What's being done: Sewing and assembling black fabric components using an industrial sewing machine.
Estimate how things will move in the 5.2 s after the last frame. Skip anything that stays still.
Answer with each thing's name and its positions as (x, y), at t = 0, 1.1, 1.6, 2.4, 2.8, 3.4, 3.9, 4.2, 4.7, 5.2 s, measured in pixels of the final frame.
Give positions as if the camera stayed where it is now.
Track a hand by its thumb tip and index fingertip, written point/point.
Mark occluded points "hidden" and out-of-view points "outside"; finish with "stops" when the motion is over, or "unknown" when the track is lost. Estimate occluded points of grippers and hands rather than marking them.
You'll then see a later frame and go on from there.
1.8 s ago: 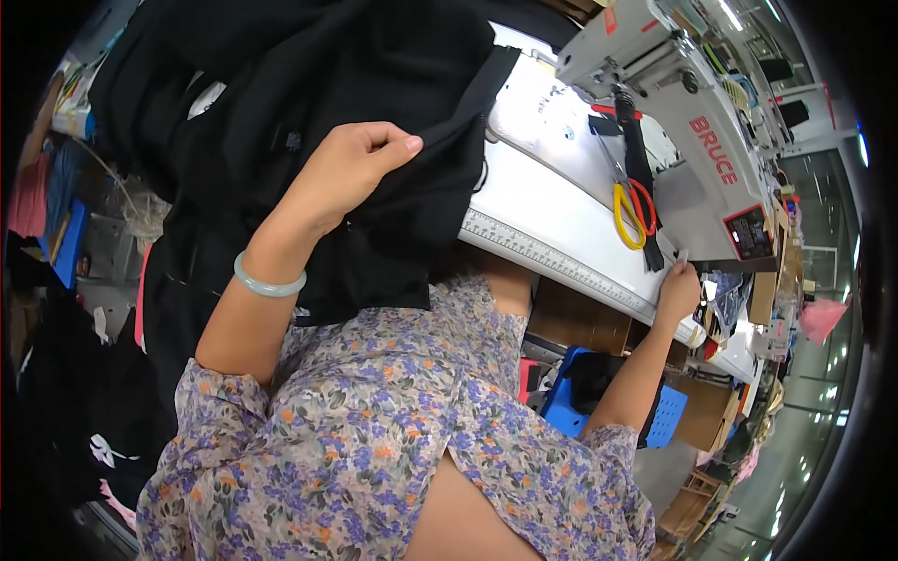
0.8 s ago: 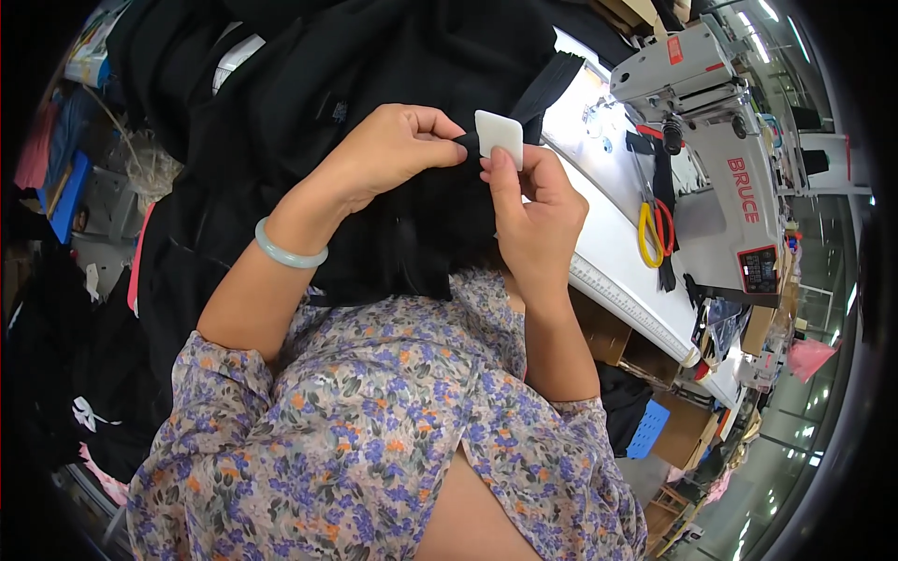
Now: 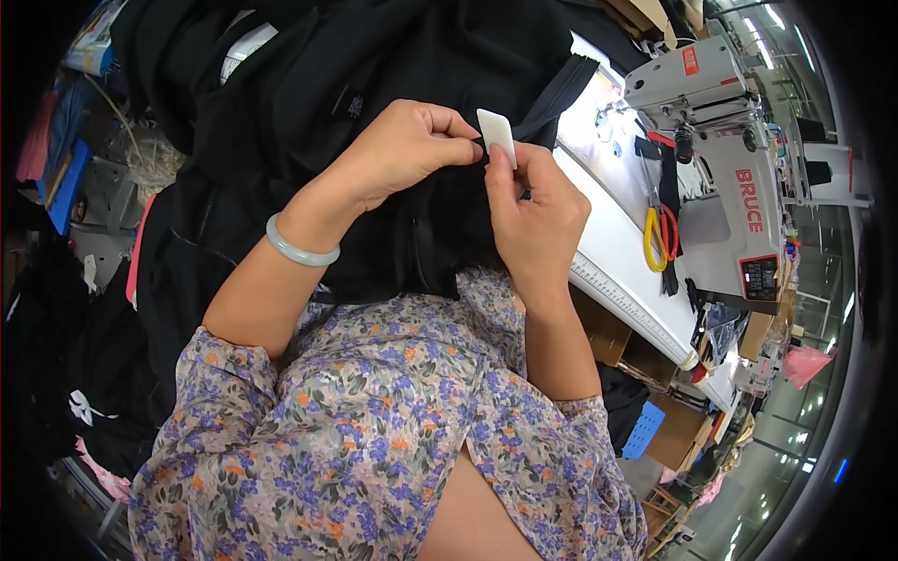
black garment: (386, 98) (402, 102) (368, 120) (475, 98) (437, 114) (411, 138) (436, 89) (448, 142) (483, 112) (485, 133)
long black zipper: (481, 147) (486, 134) (460, 143) (515, 171) (475, 181) (476, 213) (506, 130) (534, 200) (536, 176) (550, 174)
white tailor's chalk: (495, 136) (686, 309) hidden hidden hidden hidden hidden hidden hidden hidden
left hand: (474, 151)/(477, 150) (464, 145)/(476, 135) (368, 240)/(375, 203) (440, 254)/(449, 237) (401, 270)/(415, 262) (538, 77)/(568, 94) outside (545, 95)/(557, 87) (562, 90)/(580, 65) (543, 142)/(569, 128)
right hand: (493, 152)/(500, 150) (686, 306)/(680, 318) (495, 259)/(496, 249) (441, 268)/(455, 264) (536, 107)/(537, 115) (542, 108)/(548, 99) (474, 150)/(469, 149) (523, 301)/(531, 294) (553, 181)/(556, 151) (556, 174)/(555, 158)

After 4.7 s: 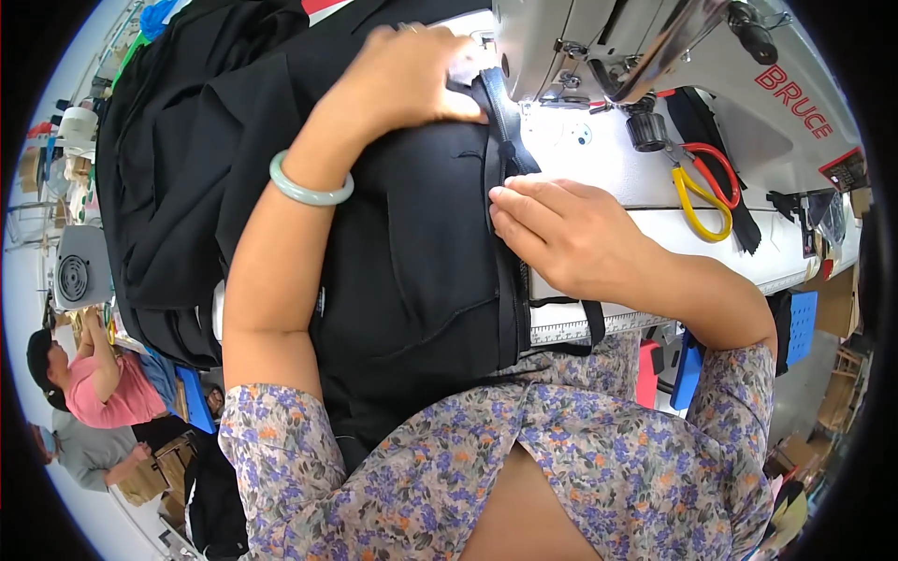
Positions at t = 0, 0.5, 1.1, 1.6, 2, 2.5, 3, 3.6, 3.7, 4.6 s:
black garment: (407, 231) (408, 280) (410, 271) (424, 291) (425, 301) (431, 297) (429, 286) (426, 296) (426, 296) (410, 293)
long black zipper: (508, 245) (512, 248) (525, 208) (539, 207) (539, 200) (533, 209) (527, 213) stops
left hand: (472, 107)/(466, 56) (481, 217)/(492, 183) (500, 174)/(482, 134) (509, 186)/(462, 128) (504, 194)/(504, 165) (510, 201)/(496, 185) (501, 182)/(497, 123) (484, 219)/(477, 210) (487, 218)/(478, 210) (481, 201)/(494, 183)
right hand: (527, 241)/(503, 214) (523, 234)/(509, 217) (576, 169)/(545, 150) (541, 184)/(527, 162) (545, 185)/(528, 157) (567, 181)/(534, 167) (561, 208)/(534, 192) (558, 210)/(540, 197) (558, 211)/(540, 198) (557, 198)/(536, 194)

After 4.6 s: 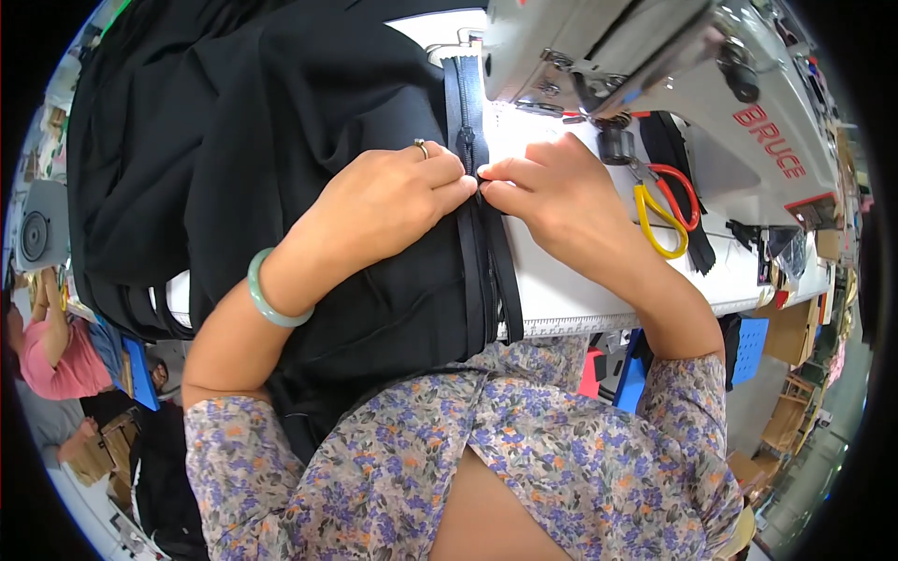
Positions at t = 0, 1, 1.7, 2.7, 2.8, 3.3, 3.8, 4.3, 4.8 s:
black garment: (365, 280) (376, 241) (385, 277) (337, 159) (336, 152) (334, 141) (326, 149) (333, 141) (321, 160)
long black zipper: (480, 210) (498, 205) (510, 219) (512, 213) (508, 214) (504, 215) (503, 209) (512, 211) (510, 236)
left hand: (443, 196)/(458, 180) (465, 147)/(482, 139) (461, 182)/(491, 163) (473, 182)/(497, 163) (475, 182)/(499, 160) (472, 169)/(490, 158) (470, 167)/(487, 160) (450, 215)/(461, 210) (452, 254)/(468, 208)
right hand: (517, 201)/(498, 195) (542, 168)/(511, 148) (534, 149)/(510, 136) (539, 188)/(524, 177) (538, 189)/(524, 178) (526, 162)/(516, 153) (519, 160)/(512, 151) (542, 154)/(530, 143) (531, 209)/(509, 192)

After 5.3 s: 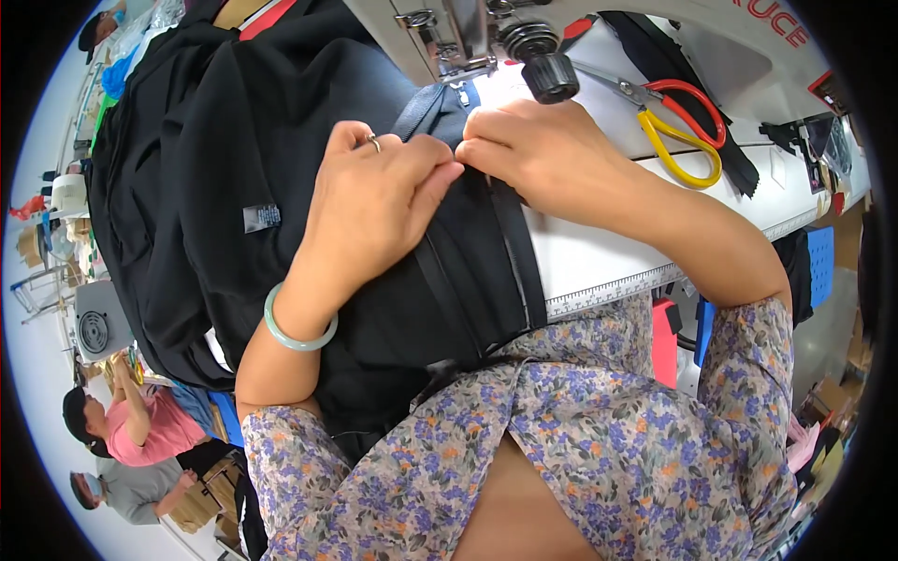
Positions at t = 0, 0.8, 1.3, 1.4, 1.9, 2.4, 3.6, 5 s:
black garment: (295, 196) (332, 230) (336, 244) (340, 244) (332, 240) (333, 233) (385, 289) (376, 292)
long black zipper: (508, 210) (567, 167) (558, 137) (568, 129) (521, 212) (505, 207) (580, 113) (505, 194)
left hand: (450, 173)/(436, 166) (480, 204)/(490, 173) (480, 222)/(479, 192) (479, 220)/(480, 192) (469, 216)/(475, 188) (468, 208)/(474, 181) (449, 179)/(451, 153) (442, 169)/(450, 147)
right hand: (497, 167)/(473, 154) (538, 143)/(513, 121) (503, 147)/(513, 139) (493, 141)/(513, 132) (531, 187)/(499, 180) (529, 196)/(500, 191) (483, 110)/(489, 101) (518, 159)/(488, 154)

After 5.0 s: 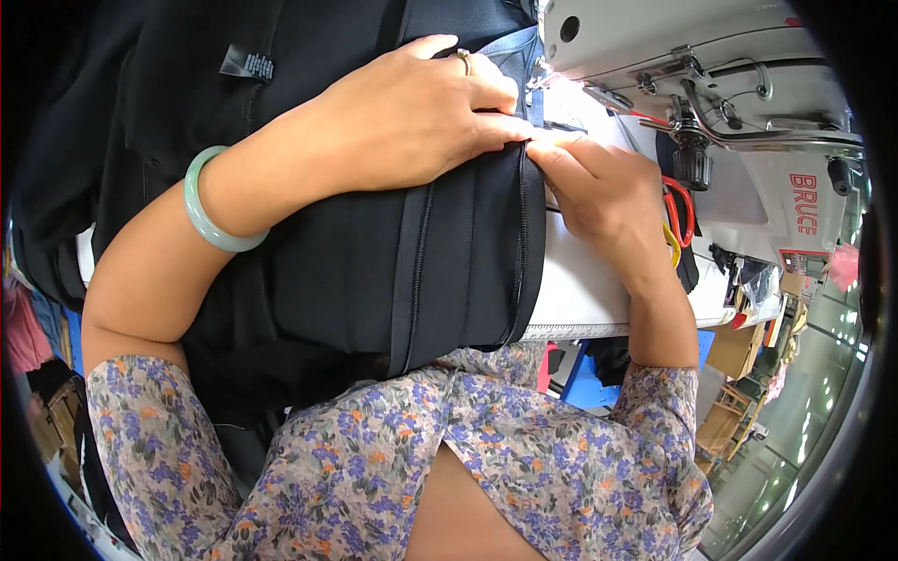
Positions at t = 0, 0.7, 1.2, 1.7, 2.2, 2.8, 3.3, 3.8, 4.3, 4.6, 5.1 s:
black garment: (337, 231) (350, 209) (346, 212) (344, 209) (344, 211) (345, 211) (340, 211) (337, 212) (342, 215) (348, 207) (348, 202)
long black zipper: (533, 196) (554, 187) (639, 173) (639, 177) (640, 181) (642, 184) (643, 181) (552, 199) (536, 198) (537, 196) (546, 192)
left hand: (500, 143)/(511, 127) (501, 129)/(515, 116) (483, 122)/(516, 111) (486, 125)/(519, 114) (494, 124)/(513, 111) (492, 121)/(518, 113) (492, 120)/(516, 114) (502, 124)/(511, 114) (504, 136)/(505, 126) (506, 135)/(511, 124) (504, 124)/(513, 113)
right hand: (550, 172)/(535, 154) (561, 139)/(551, 126) (560, 99)/(560, 103) (569, 96)/(560, 104) (568, 96)/(557, 102) (563, 98)/(557, 103) (560, 105)/(559, 98) (558, 155)/(545, 138) (550, 164)/(536, 144) (550, 162)/(538, 144) (553, 150)/(541, 134)

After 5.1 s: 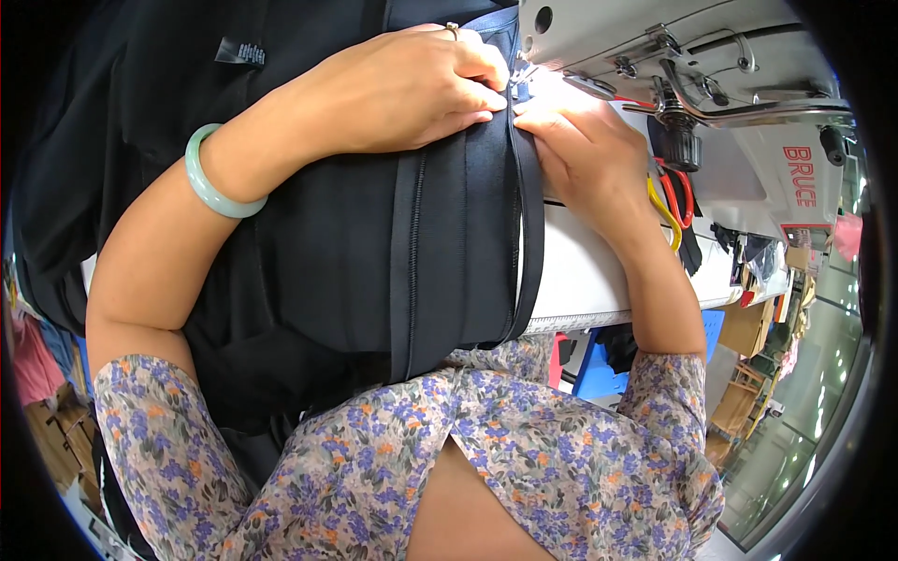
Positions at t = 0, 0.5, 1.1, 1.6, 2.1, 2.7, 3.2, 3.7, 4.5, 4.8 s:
black garment: (330, 210) (337, 212) (324, 218) (313, 231) (314, 213) (355, 192) (357, 175) (322, 176) (331, 180) (358, 165)
long black zipper: (530, 182) (608, 160) (535, 189) (514, 191) (513, 199) (536, 205) (525, 183) (490, 170) (498, 187) (511, 176)
left hand: (479, 116)/(488, 104) (475, 113)/(497, 96) (475, 112)/(483, 96) (456, 157)/(495, 128) (462, 147)/(488, 121) (471, 142)/(465, 118) (412, 335)/(427, 318) (455, 244)/(471, 245) (456, 260)/(471, 267) (438, 278)/(432, 262)
right hand: (535, 138)/(521, 122) (537, 104)/(541, 102) (551, 140)/(525, 125) (531, 161)/(506, 138) (534, 155)/(509, 128) (543, 140)/(515, 119) (537, 258)/(525, 234) (508, 269)/(501, 252) (508, 271)/(510, 262) (518, 278)/(528, 266)

